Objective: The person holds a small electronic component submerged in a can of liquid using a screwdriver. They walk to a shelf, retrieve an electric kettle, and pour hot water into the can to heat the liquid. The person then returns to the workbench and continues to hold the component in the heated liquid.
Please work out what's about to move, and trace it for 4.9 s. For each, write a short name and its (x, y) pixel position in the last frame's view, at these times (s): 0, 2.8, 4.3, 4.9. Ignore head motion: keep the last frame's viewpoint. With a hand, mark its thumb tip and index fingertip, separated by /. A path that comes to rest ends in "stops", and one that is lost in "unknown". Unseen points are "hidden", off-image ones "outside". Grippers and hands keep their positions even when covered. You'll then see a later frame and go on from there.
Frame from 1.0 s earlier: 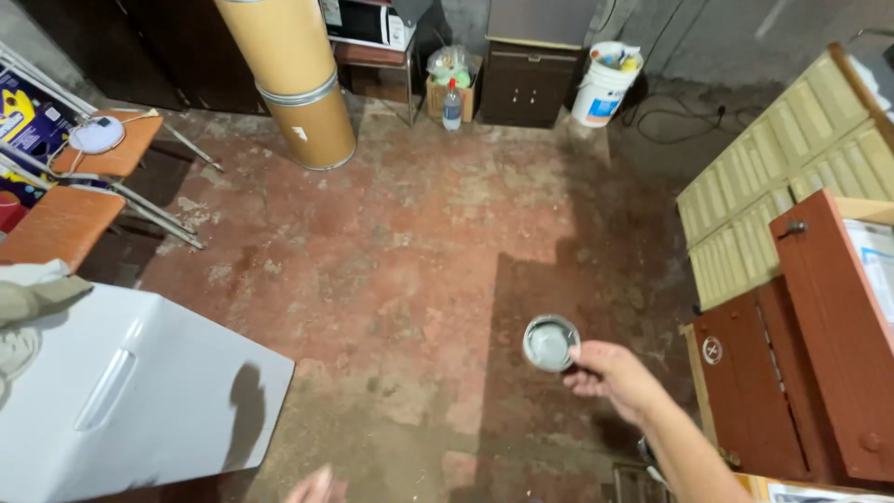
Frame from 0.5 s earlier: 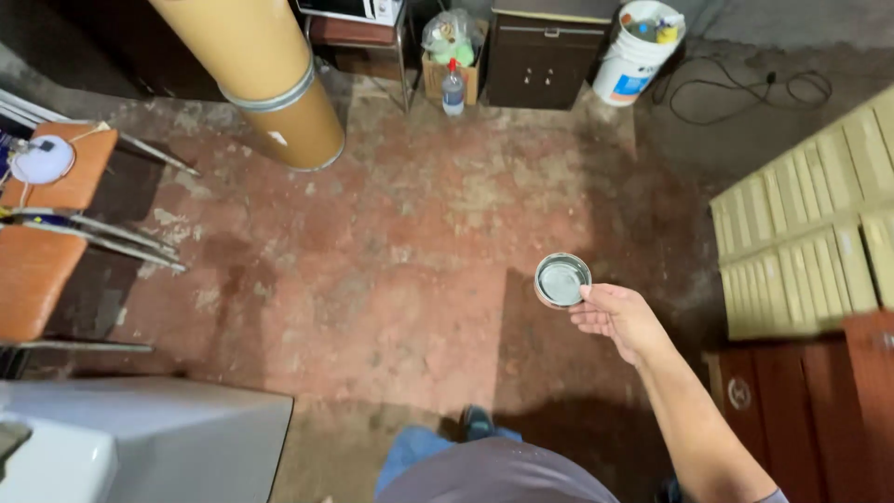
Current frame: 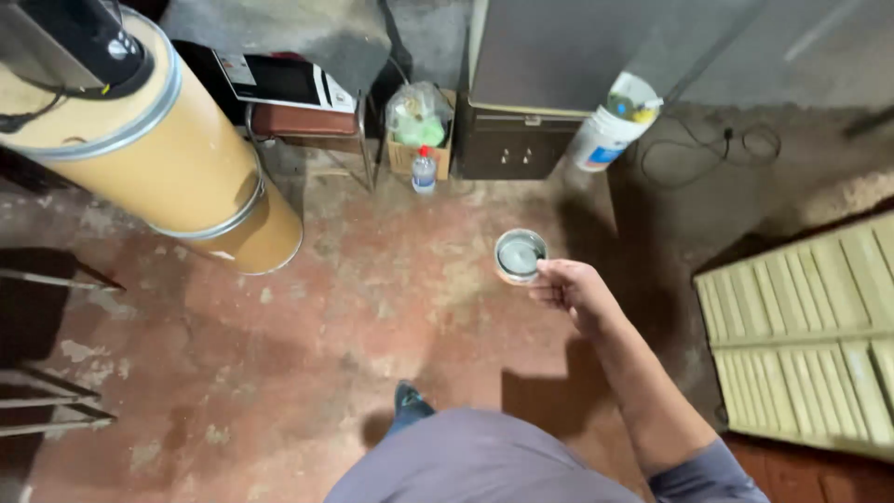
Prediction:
small metal can: (520, 256) (425, 22) (466, 261) outside
right hand: (548, 252)/(545, 266) (431, 30)/(436, 37) (446, 241)/(447, 252) unknown

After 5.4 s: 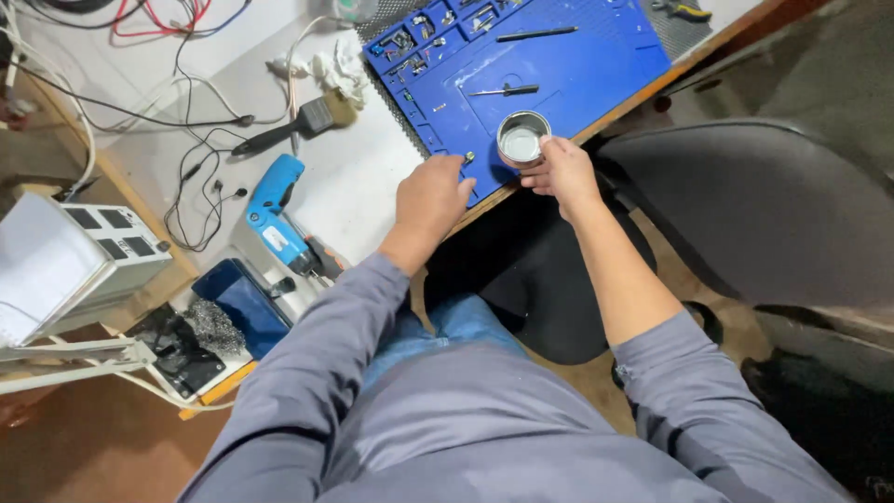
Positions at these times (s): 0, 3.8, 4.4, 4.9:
small metal can: (522, 140) (522, 190) stops
stainless steel electric kettle: hidden outside (633, 199) (617, 203)
small yellow and black electronic component: (468, 158) hidden (516, 199) (516, 199)
left hand: (473, 184)/(460, 163) (360, 461)/(358, 447) (419, 307)/(421, 314) (418, 267)/(431, 296)
right hand: (545, 138)/(532, 145) outside (702, 236)/(733, 215) (667, 229)/(687, 209)

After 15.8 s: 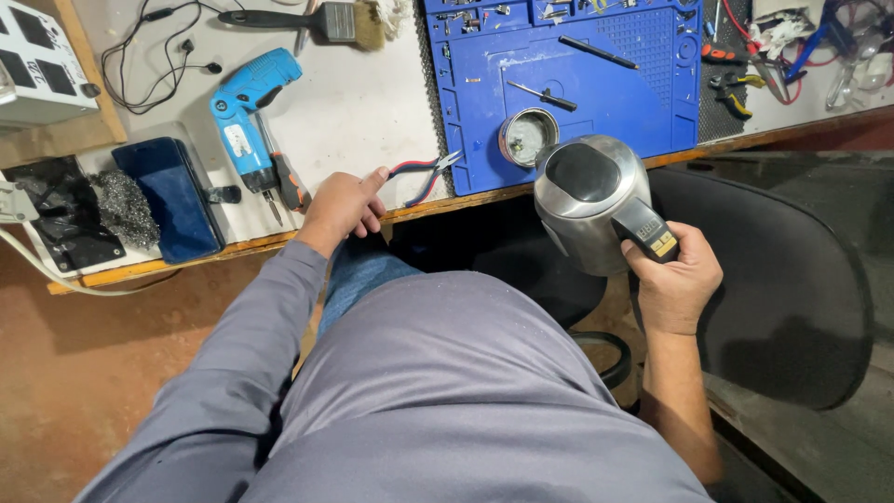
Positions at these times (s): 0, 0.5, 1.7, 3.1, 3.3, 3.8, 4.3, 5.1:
stainless steel electric kettle: (595, 201) (596, 201) (647, 201) hidden hidden hidden hidden hidden
right hand: (628, 239)/(650, 228) (628, 239)/(651, 227) (676, 260)/(710, 251) unknown

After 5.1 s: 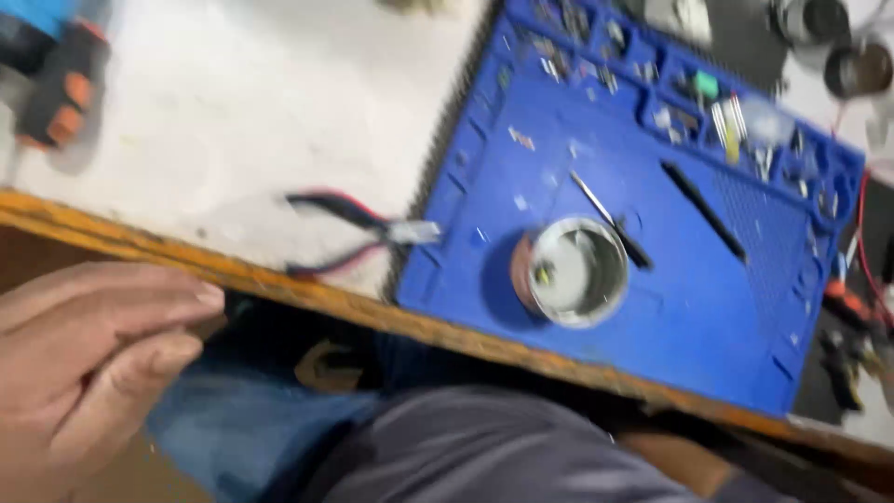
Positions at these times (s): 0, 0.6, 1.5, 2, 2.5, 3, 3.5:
small metal can: (570, 272) (570, 272) (538, 277) (553, 297) (576, 309) (589, 325) (601, 337)
small black-handled screwdriver: (615, 224) (615, 224) (616, 272) (606, 266) (671, 260) (663, 320) (634, 350)
left hand: (225, 344)/(220, 307) (494, 476)/(478, 453) (569, 363)/(590, 278) (588, 377)/(584, 284) (590, 371)/(611, 298) (593, 379)/(603, 300) (579, 385)/(574, 321)
right hand: (556, 416)/(557, 401) (508, 389)/(516, 346) (622, 300)/(626, 280) (627, 297)/(636, 283) (684, 291)/(703, 284) (689, 334)/(693, 326) (640, 364)/(646, 360)

